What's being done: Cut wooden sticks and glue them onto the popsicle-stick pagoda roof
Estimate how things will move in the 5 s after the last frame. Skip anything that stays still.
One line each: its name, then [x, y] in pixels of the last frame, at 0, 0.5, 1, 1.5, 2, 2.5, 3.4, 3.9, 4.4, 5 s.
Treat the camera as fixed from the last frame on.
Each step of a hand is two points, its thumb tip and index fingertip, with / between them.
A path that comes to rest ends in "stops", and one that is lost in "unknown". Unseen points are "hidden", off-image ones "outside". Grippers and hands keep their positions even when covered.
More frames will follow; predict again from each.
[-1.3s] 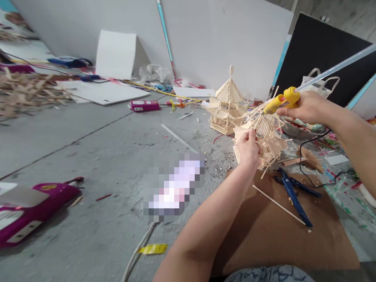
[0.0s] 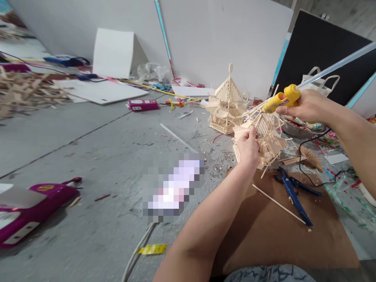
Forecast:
yellow hot glue gun: [283, 98] [284, 98] [280, 104] [277, 106] [279, 104] [287, 98] [286, 99] [286, 98] [285, 100] [282, 103]
right hand: [275, 111]/[285, 114] [277, 111]/[283, 111] [274, 117]/[284, 119] [272, 121]/[281, 122] [275, 118]/[285, 119] [278, 110]/[289, 115] [278, 111]/[286, 113] [278, 110]/[289, 115] [277, 111]/[285, 114] [276, 115]/[289, 120]

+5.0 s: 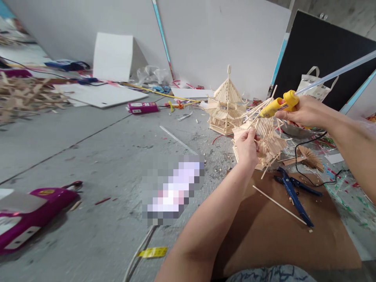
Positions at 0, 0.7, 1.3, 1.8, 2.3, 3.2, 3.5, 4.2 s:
yellow hot glue gun: [281, 103] [308, 106] [316, 152] [311, 158] [318, 161] [323, 162] stops
left hand: [254, 128]/[255, 136] [252, 128]/[254, 137] [259, 139]/[263, 143] [229, 146]/[230, 143] unknown
right hand: [275, 116]/[288, 120] [299, 112]/[300, 118] [316, 147]/[311, 149] [309, 153]/[312, 160] [320, 157]/[325, 165] [277, 155]/[274, 154] [279, 154]/[275, 154] [290, 157]/[287, 157]

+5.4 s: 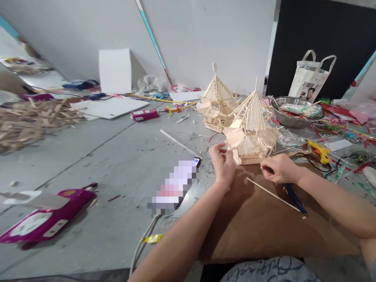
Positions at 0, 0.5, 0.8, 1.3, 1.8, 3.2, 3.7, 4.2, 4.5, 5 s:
short wooden stick: hidden hidden hidden hidden [298, 125] [247, 122] stops
left hand: [229, 152]/[225, 147] [253, 169]/[258, 164] [262, 177]/[264, 177] [262, 178]/[262, 178] [263, 174]/[267, 169] [246, 131]/[251, 141] [246, 131]/[251, 140] [245, 132]/[251, 140] [245, 132]/[251, 140] [246, 131]/[250, 135]
right hand: [266, 170]/[265, 171] [303, 139]/[302, 141] [291, 141]/[292, 145] [288, 136]/[288, 138] [296, 131]/[296, 130] [259, 121]/[251, 117] [254, 126]/[244, 120] stops

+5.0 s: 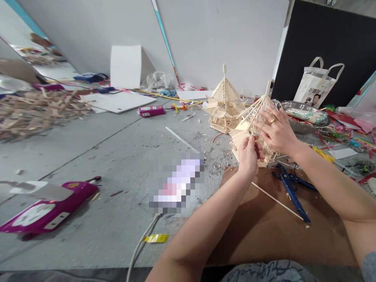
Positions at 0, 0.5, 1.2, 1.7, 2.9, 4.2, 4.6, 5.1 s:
blue cutting pliers: [290, 186] [290, 186] [290, 186] [290, 186] [290, 184] [302, 164] [314, 171] [317, 172]
short wooden stick: [255, 127] [255, 127] [255, 127] [254, 129] [264, 164] [290, 183] [288, 184] [283, 181]
left hand: [254, 134]/[257, 139] [255, 133]/[258, 137] [255, 132]/[257, 138] [254, 134]/[256, 140] [263, 168]/[265, 172] [287, 193]/[284, 198] [287, 195]/[283, 199] [276, 183]/[275, 190]
right hand: [262, 131]/[253, 124] [262, 131]/[253, 124] [262, 132]/[253, 124] [290, 157]/[286, 156] [300, 181]/[298, 179] [301, 168]/[297, 169] [312, 183]/[292, 177] [295, 180]/[299, 177]

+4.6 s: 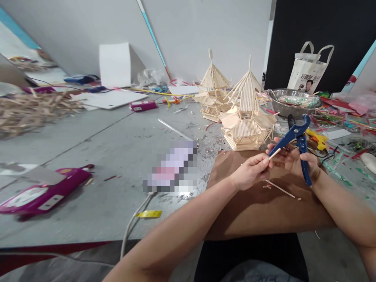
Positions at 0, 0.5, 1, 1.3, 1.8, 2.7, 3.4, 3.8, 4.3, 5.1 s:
blue cutting pliers: [297, 137] [300, 139] [288, 142] [281, 145] [279, 144] [297, 136] [298, 141] [325, 132] [300, 138] [291, 138]
long thin wooden stick: [278, 188] [278, 188] [278, 188] [278, 188] [278, 188] [278, 188] [278, 188] [275, 172] [277, 161] [275, 151]
short wooden stick: [274, 154] [272, 158] [270, 158] [266, 158] [258, 143] [272, 155] hidden hidden hidden [263, 144]
left hand: [272, 163]/[270, 171] [265, 160]/[265, 167] [264, 155]/[261, 161] [265, 152]/[261, 160] [259, 147]/[259, 149] [270, 157]/[267, 167] [276, 176]/[274, 177] [277, 179]/[274, 181] [271, 168]/[269, 173] [261, 150]/[264, 150]
right hand: [298, 153]/[280, 152] [282, 153]/[286, 151] [275, 157]/[278, 157] [270, 161]/[273, 160] [277, 160]/[277, 148] [289, 152]/[280, 142] [282, 154]/[288, 139] [306, 137]/[316, 128] [306, 141]/[284, 141] [287, 153]/[289, 137]

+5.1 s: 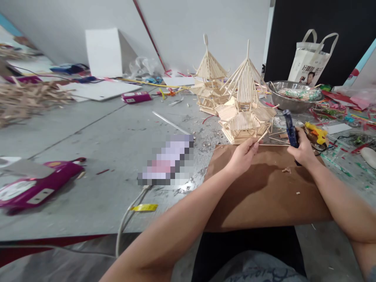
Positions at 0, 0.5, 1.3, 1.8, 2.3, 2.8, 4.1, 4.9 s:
blue cutting pliers: [291, 132] [275, 143] [272, 147] stops
short wooden stick: [262, 137] [266, 139] [266, 144] stops
left hand: [259, 143]/[263, 144] [263, 144]/[263, 151] [266, 149]/[269, 151] [265, 149]/[271, 148] [264, 149]/[270, 146] [260, 150]/[261, 150] [262, 150]/[264, 152] [266, 150]/[266, 154]
right hand: [287, 147]/[289, 130] [276, 158]/[272, 139] [278, 162]/[270, 144] [279, 161]/[271, 145] [279, 161]/[273, 148] [278, 162]/[272, 150] [278, 163]/[272, 151] [278, 162]/[271, 146]

